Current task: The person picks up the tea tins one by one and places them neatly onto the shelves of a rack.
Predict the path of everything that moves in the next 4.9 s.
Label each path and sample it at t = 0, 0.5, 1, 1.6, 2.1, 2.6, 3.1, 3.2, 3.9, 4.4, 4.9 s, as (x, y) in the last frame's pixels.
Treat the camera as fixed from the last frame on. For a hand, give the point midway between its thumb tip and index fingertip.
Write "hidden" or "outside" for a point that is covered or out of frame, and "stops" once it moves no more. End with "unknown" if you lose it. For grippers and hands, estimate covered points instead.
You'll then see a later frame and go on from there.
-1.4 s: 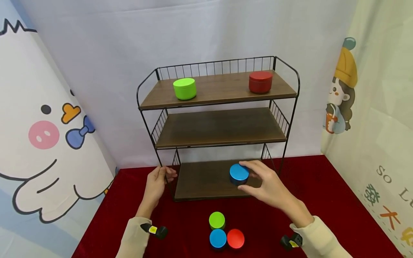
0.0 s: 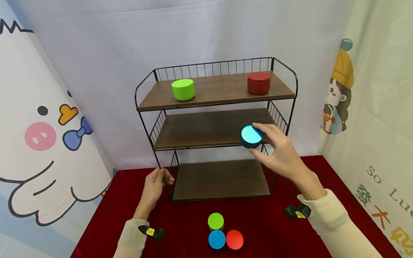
blue round tea tin: (252, 136) (256, 130) stops
right hand: (246, 139) (251, 131) (253, 129) (252, 129) (254, 128) (256, 133) (259, 149) (258, 154) (246, 188) (237, 214) (239, 229)

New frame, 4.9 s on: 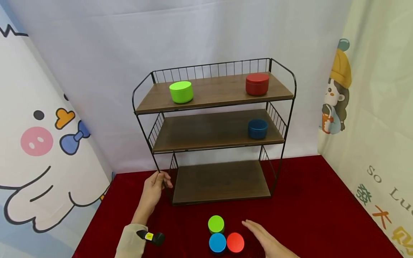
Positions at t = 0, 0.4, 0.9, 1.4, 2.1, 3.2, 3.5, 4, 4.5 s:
red round tea tin: (235, 243) (235, 243) (235, 243) (234, 241) (236, 239) (239, 217) (237, 211) (230, 199) (224, 184)
right hand: (239, 231) (233, 236) (230, 239) (228, 236) (230, 233) (233, 213) (231, 207) (224, 195) (219, 182)

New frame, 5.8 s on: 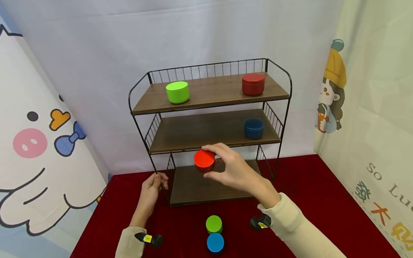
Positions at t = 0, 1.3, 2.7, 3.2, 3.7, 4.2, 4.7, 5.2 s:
red round tea tin: (205, 161) (183, 139) stops
right hand: (201, 160) (181, 139) (179, 135) (182, 136) (192, 138) (204, 154) (211, 177) (219, 193)

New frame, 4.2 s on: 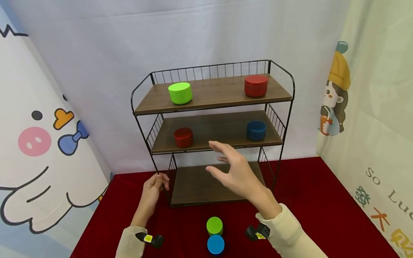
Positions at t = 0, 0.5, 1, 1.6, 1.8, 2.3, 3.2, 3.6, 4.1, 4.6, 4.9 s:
right hand: (206, 155) (212, 178) (220, 194) (228, 205) (227, 206) (227, 209) (221, 212) (217, 215) (213, 217) stops

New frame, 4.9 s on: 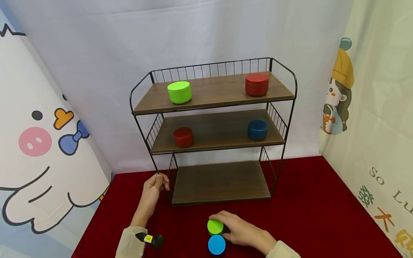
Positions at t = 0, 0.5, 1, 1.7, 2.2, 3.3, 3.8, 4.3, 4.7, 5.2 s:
green round tea tin: (216, 226) (217, 224) (219, 221) (227, 215) (232, 209) (241, 197) (245, 193) (248, 190) (250, 189) (250, 188)
right hand: (213, 220) (213, 218) (216, 215) (223, 209) (227, 204) (236, 193) (240, 190) (243, 187) (245, 185) (246, 184)

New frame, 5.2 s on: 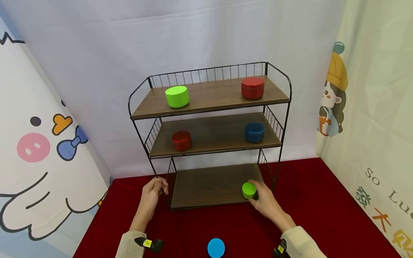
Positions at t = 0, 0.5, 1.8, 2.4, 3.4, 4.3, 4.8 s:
right hand: (244, 186) (245, 186) (245, 185) (249, 185) (229, 210) (212, 239) (210, 241)

